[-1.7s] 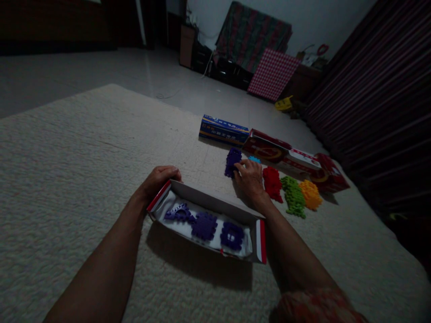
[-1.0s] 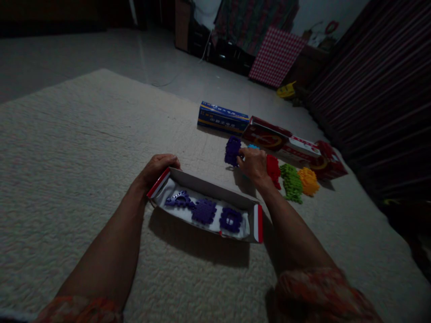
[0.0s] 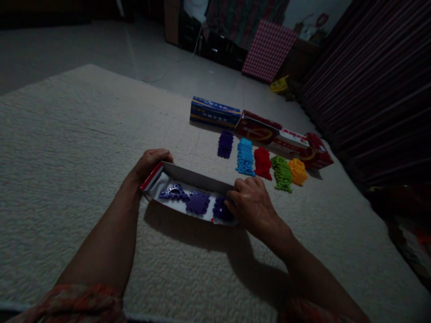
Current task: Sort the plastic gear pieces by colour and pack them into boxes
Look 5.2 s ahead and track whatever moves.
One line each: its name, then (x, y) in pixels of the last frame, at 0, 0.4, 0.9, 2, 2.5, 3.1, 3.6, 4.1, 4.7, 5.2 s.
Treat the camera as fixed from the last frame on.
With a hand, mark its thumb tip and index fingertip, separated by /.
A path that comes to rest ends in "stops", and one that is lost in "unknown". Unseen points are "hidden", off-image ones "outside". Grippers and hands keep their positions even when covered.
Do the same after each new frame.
purple square gear piece: hidden hidden (224, 150) (223, 151) (222, 157) (217, 166) (224, 188) (196, 202) stops
right hand: (227, 200)/(230, 203) (236, 160)/(233, 162) (231, 152)/(228, 147) (231, 151)/(227, 149) (228, 157)/(224, 157) (217, 173)/(217, 165) (227, 199)/(223, 184) (204, 212)/(203, 205) (231, 153)/(228, 149) (226, 152)/(225, 146)

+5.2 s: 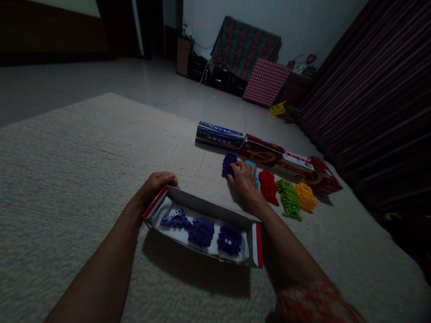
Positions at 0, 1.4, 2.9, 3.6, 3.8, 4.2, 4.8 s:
purple square gear piece: (228, 170) (225, 180) (175, 217) (172, 220) stops
right hand: (230, 174)/(229, 168) (224, 188)/(223, 180) (192, 219)/(189, 224) (181, 231)/(180, 232) (181, 229)/(180, 232) (179, 229)/(179, 231) (180, 230)/(176, 229)

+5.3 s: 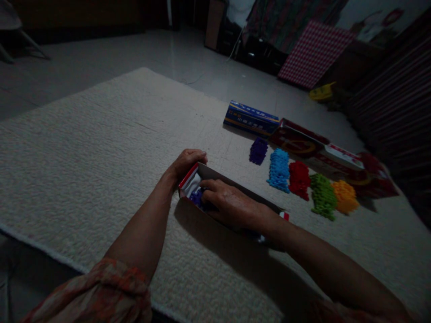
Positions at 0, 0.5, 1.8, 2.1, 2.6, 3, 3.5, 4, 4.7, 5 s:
purple square gear piece: (200, 195) (200, 193) (228, 206) (224, 207) hidden hidden hidden hidden hidden hidden
purple curved gear piece: (204, 197) (204, 197) (204, 197) (204, 197) (198, 197) (198, 197) (197, 196) (198, 197) (196, 195) (194, 196)
right hand: (208, 207)/(203, 206) (207, 205)/(203, 202) (238, 218)/(232, 211) (228, 210)/(225, 211) (206, 192)/(204, 196) (207, 191)/(204, 196) (206, 190)/(202, 194) (205, 193)/(202, 196) (204, 197)/(197, 197) (201, 199)/(195, 201)

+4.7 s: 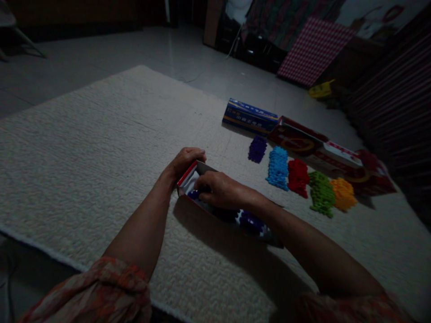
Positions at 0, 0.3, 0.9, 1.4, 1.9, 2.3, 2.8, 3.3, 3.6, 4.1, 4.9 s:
purple square gear piece: hidden hidden hidden hidden (255, 153) (255, 153) (250, 160) (248, 164) (250, 157) (204, 195) (198, 194)
right hand: (203, 195)/(196, 196) (199, 197)/(194, 199) (200, 200)/(197, 193) (198, 203)/(199, 194) (265, 153)/(261, 150) (258, 160)/(259, 151) (256, 159)/(252, 157) (247, 169)/(248, 163) (248, 166)/(249, 157) (209, 207)/(208, 197) (204, 205)/(202, 197)

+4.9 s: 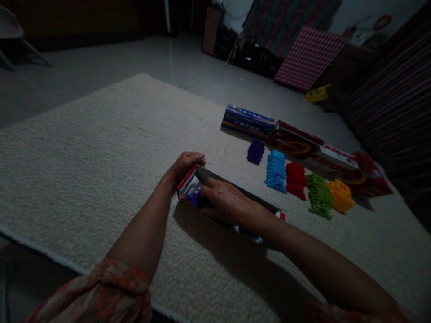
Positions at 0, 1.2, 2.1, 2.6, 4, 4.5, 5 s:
purple square gear piece: hidden (255, 156) (253, 159) (247, 167) (201, 199) stops
right hand: (203, 208)/(201, 200) (266, 154)/(261, 152) (259, 159)/(254, 156) (248, 172)/(247, 163) (205, 210)/(202, 202) (251, 159)/(247, 161) (258, 158)/(258, 150)

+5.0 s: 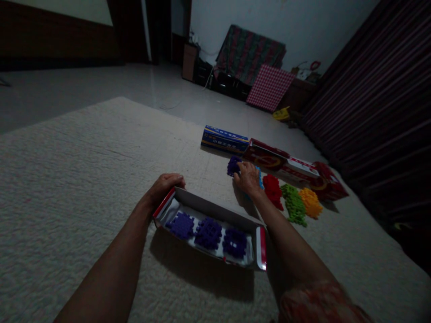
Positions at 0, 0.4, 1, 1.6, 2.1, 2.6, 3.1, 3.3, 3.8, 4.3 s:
purple open-frame gear piece: (233, 169) (234, 169) (223, 181) (223, 183) (193, 222) (179, 217) (180, 223) stops
right hand: (237, 173)/(236, 166) (238, 171)/(238, 168) (229, 178)/(228, 177) (225, 187)/(222, 179) (197, 234)/(193, 216) (180, 233)/(185, 224) (209, 197)/(207, 198) (240, 171)/(236, 171) (238, 173)/(238, 164) (238, 170)/(233, 169)

